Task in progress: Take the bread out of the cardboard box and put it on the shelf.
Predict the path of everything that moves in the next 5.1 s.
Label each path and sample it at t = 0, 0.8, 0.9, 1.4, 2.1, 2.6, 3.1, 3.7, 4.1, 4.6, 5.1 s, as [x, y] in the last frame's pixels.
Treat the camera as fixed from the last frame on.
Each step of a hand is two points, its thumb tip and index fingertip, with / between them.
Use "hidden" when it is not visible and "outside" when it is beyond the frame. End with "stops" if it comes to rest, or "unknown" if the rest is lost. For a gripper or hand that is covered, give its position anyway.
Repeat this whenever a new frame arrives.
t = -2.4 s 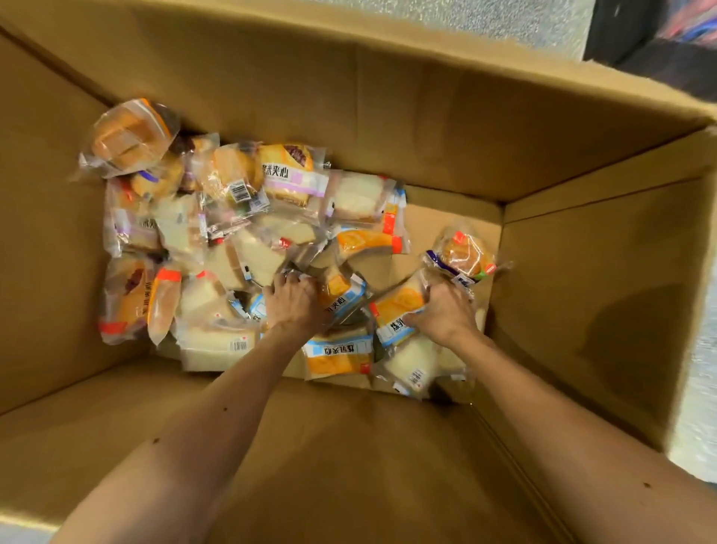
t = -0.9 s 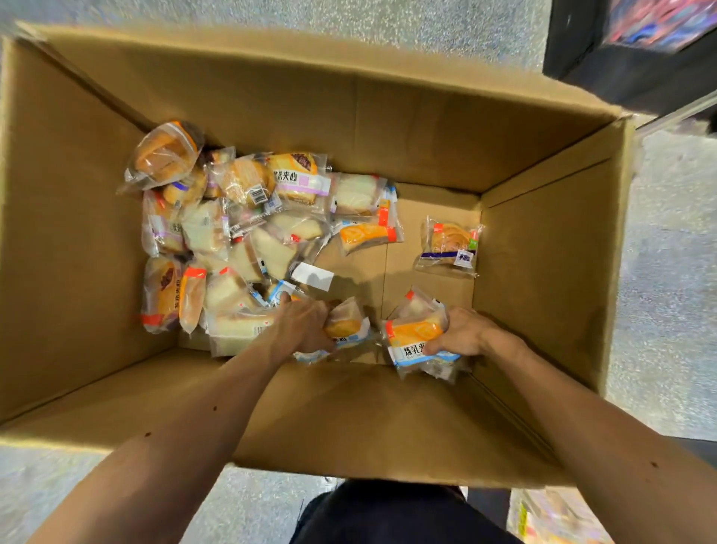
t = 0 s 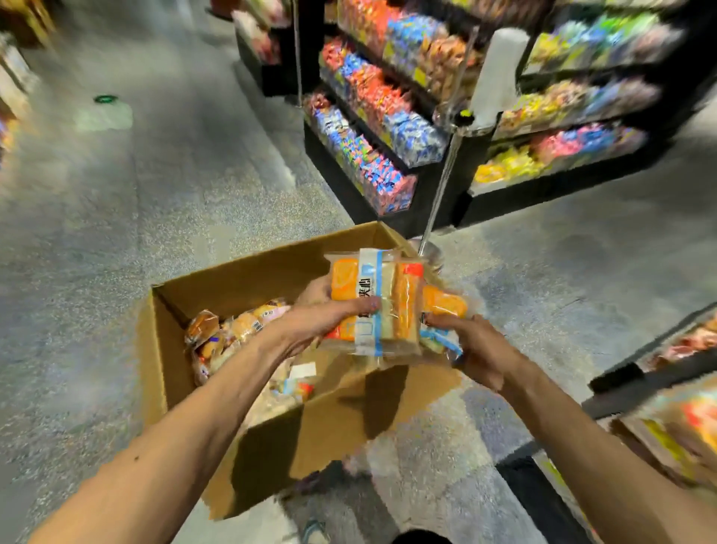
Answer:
blue-label toast pack: [361, 301] outside outside outside outside outside outside outside outside outside hidden
blue-label toast pack: [398, 308] outside outside outside outside outside outside outside outside outside outside
blue-label toast pack: [444, 320] outside outside outside outside outside outside outside outside outside outside
left hand: [377, 310]/[371, 288] outside outside outside outside outside outside outside outside outside outside
right hand: [423, 324]/[413, 310] outside outside outside outside outside unknown

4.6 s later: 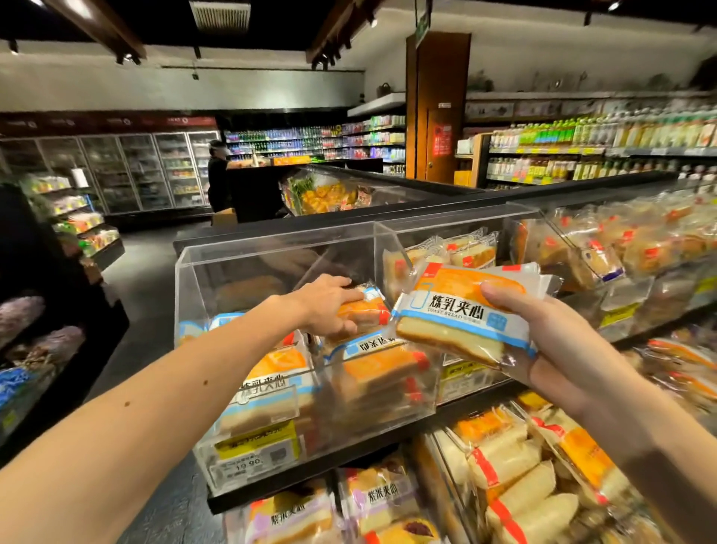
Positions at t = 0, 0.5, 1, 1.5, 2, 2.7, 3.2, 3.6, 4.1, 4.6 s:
blue-label toast pack: [361, 308] [355, 309] [349, 309] [343, 310] stops
blue-label toast pack: [465, 311] [419, 295] [282, 295] [272, 322] [262, 320] [249, 319] stops
purple-label toast pack: [527, 278] [458, 256] [361, 297] [367, 293] [305, 318] [374, 453] outside [343, 543] [280, 513] outside
left hand: [355, 327]/[363, 292] [392, 306]/[392, 242] [289, 321]/[278, 265] [283, 326]/[265, 303] [284, 289]/[289, 277] [369, 411]/[366, 361] outside outside outside/[273, 526] outside
right hand: [475, 288]/[465, 284] [421, 270]/[412, 272] [367, 283]/[362, 280] [373, 281]/[366, 266] [320, 359]/[306, 275] [420, 443]/[399, 412] outside outside/[370, 528] [302, 513]/[321, 530] outside

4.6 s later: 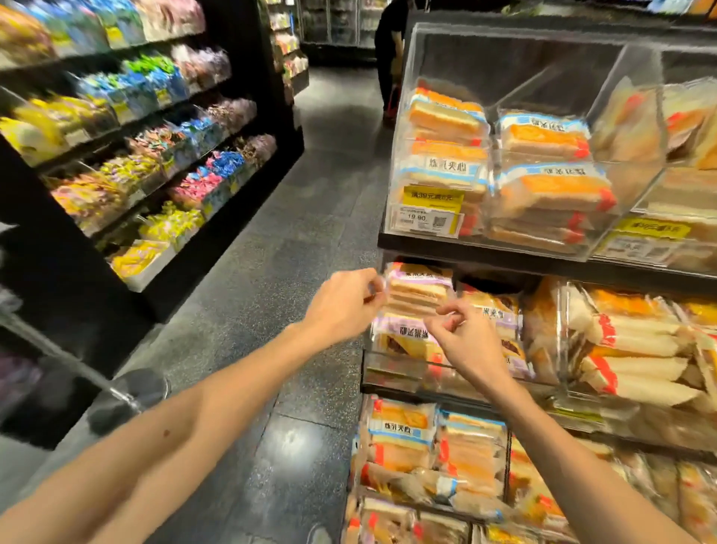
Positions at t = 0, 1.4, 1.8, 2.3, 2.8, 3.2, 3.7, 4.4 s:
left hand: [384, 295]/[380, 294] outside outside outside outside outside outside outside
right hand: [425, 320]/[435, 318] outside outside outside outside outside outside outside

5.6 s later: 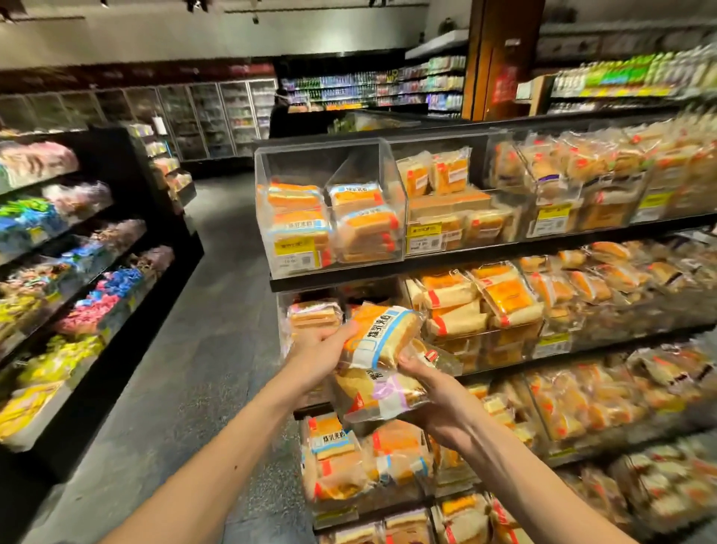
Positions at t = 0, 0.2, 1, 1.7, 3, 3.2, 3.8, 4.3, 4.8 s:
blue-label toast pack: [379, 334] [373, 302] [308, 180] [309, 197] [293, 191] stops
purple-label toast pack: [379, 389] [370, 350] [393, 240] [384, 244] [336, 332] [341, 319] [370, 312] [368, 305] [368, 305]
blue-label toast pack: [431, 365] [407, 338] [375, 273] [368, 275] [392, 326] [418, 312] [430, 310] [414, 299] [355, 258]
round bread in navy-striped wrapper: hidden hidden [431, 228] [426, 234] [421, 303] [451, 291] [466, 290] [442, 289] [400, 261]
left hand: [355, 318]/[361, 343] [352, 279]/[351, 314] [304, 167]/[312, 160] [309, 189]/[293, 188] [322, 325]/[324, 330] [333, 318]/[330, 322] [378, 314]/[353, 320] [426, 321]/[420, 288] [365, 269]/[353, 244]
right hand: [394, 361]/[383, 357] [384, 326]/[375, 323] [410, 233]/[399, 240] [398, 237]/[391, 244] [393, 306]/[395, 312] [430, 297]/[425, 300] [444, 291]/[435, 295] [416, 284]/[409, 290] [405, 239]/[396, 245]

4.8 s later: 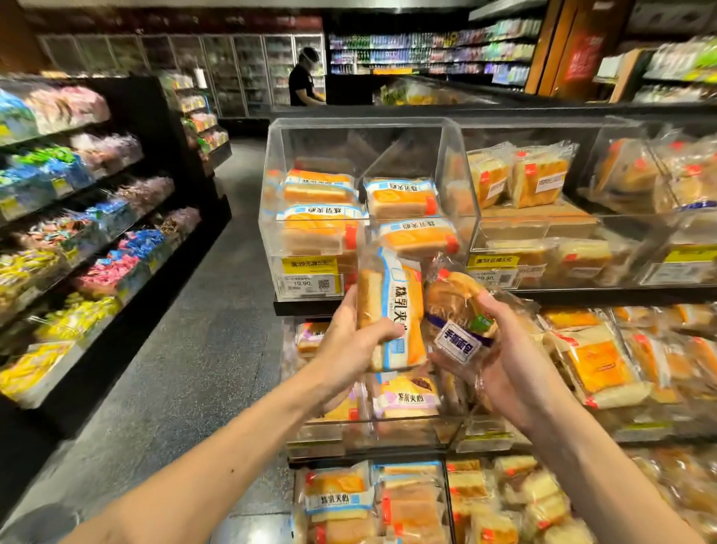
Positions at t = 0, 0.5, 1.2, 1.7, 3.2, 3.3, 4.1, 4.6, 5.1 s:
blue-label toast pack: [392, 311] [375, 180] [418, 197] [393, 171] hidden hidden hidden hidden hidden
round bread in navy-striped wrapper: [459, 316] [484, 237] [509, 234] [464, 282] outside outside outside outside outside
left hand: [407, 332]/[392, 289] [394, 192]/[359, 161] [410, 222]/[413, 210] [497, 233]/[504, 235] outside outside outside outside outside
right hand: [478, 295]/[457, 292] [510, 212]/[486, 208] [533, 203]/[512, 208] [470, 247]/[454, 257] outside outside outside outside outside

